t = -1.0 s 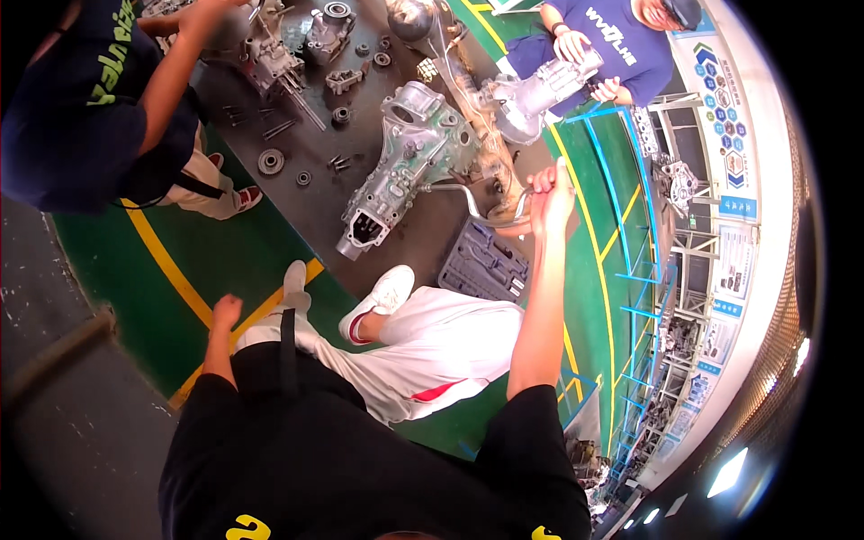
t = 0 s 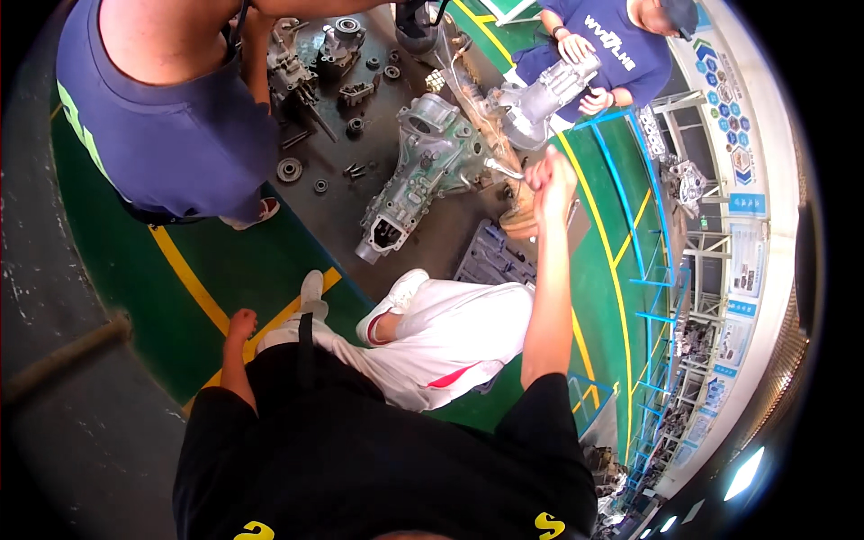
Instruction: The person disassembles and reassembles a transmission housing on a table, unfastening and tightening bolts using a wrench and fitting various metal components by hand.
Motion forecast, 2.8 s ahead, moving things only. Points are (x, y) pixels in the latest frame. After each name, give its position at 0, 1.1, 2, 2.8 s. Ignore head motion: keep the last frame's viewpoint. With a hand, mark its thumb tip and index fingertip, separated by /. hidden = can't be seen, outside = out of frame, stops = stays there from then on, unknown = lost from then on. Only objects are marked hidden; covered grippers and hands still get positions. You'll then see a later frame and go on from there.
chrome speed-handle socket wrench: (505, 169) (511, 119) (514, 109) (512, 90)
left hand: (253, 310)/(255, 313) (244, 296)/(246, 298) (253, 289)/(253, 293) (295, 199)/(303, 193)
right hand: (562, 147)/(558, 171) (544, 150)/(538, 160) (538, 130)/(527, 140) (515, 127)/(508, 138)

